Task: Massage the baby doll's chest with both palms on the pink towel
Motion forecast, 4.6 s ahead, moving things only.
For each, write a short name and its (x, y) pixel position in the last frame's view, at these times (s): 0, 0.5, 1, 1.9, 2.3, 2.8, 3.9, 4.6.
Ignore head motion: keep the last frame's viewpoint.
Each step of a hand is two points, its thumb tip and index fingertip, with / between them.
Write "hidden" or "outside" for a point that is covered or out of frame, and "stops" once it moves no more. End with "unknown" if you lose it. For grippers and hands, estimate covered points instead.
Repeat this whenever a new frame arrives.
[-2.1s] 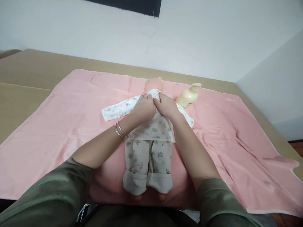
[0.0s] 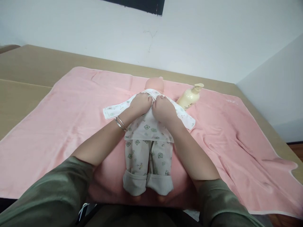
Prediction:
left hand: (148, 97)/(148, 101) (150, 96)/(148, 99) (152, 104)/(154, 103) (148, 95)/(148, 99) (154, 106)/(155, 100) (149, 94)/(149, 99) (143, 91)/(145, 86) (144, 91)/(147, 87)
right hand: (155, 102)/(154, 102) (156, 96)/(159, 94) (156, 98)/(159, 93) (156, 105)/(159, 101) (158, 96)/(160, 95) (155, 101)/(158, 95) (150, 100)/(152, 90) (150, 100)/(151, 90)

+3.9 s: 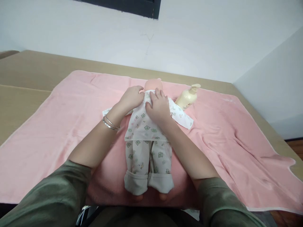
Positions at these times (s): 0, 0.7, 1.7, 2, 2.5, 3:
left hand: (142, 93)/(144, 88) (143, 93)/(145, 89) (181, 72)/(193, 72) (177, 80)/(183, 80) (150, 79)/(156, 77) (142, 71)/(152, 64)
right hand: (149, 102)/(150, 92) (149, 101)/(149, 91) (187, 80)/(186, 74) (188, 79)/(182, 82) (190, 81)/(182, 83) (182, 90)/(186, 82)

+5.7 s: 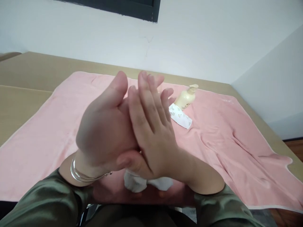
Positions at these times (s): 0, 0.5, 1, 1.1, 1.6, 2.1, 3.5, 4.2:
right hand: (105, 163)/(119, 90) (88, 216)/(87, 132) (82, 210)/(106, 104) (83, 208)/(114, 103) (112, 143)/(113, 96) (149, 91)/(139, 111) (148, 103)/(147, 96) (150, 102)/(149, 94)

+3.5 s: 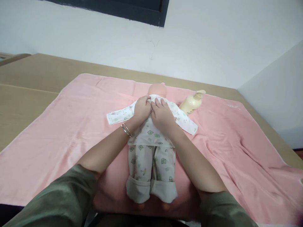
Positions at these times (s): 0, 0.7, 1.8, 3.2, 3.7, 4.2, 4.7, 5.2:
left hand: (147, 101)/(152, 98) (148, 101)/(152, 99) (153, 105)/(154, 108) (154, 103)/(153, 104) (154, 103)/(153, 105) (153, 102)/(150, 104) (152, 100)/(152, 103) (155, 105)/(155, 103)
right hand: (153, 108)/(152, 100) (154, 107)/(153, 98) (157, 106)/(160, 102) (158, 103)/(160, 103) (157, 103)/(160, 101) (156, 105)/(156, 101) (156, 106)/(156, 105) (159, 102)/(158, 104)

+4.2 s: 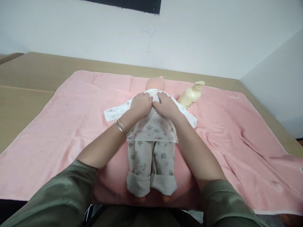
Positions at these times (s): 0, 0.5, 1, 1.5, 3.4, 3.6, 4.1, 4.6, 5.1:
left hand: (151, 96)/(149, 99) (150, 94)/(150, 97) (153, 99)/(153, 98) (151, 96)/(152, 97) (154, 105)/(153, 97) (150, 104)/(152, 104) (150, 94)/(151, 99) (147, 90)/(150, 93) (147, 88)/(150, 89)
right hand: (154, 100)/(155, 95) (154, 101)/(154, 99) (157, 97)/(156, 98) (156, 98)/(155, 98) (161, 94)/(160, 98) (159, 97)/(162, 95) (157, 97)/(158, 95) (154, 98)/(152, 90) (152, 99)/(152, 94)

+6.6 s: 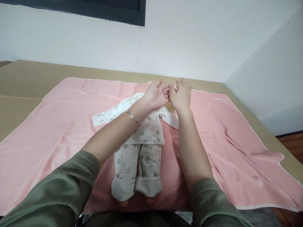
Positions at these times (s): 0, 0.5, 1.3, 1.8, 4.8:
cream lotion pump bottle: (174, 103) (171, 102) (168, 100) stops
left hand: (163, 77)/(175, 85) (157, 80)/(170, 87) (138, 83)/(151, 83) (138, 87)/(146, 86) (76, 85)/(82, 43)
right hand: (172, 82)/(174, 79) (174, 80)/(171, 84) (174, 82)/(171, 86) (169, 79)/(171, 72) (79, 158)/(82, 99)

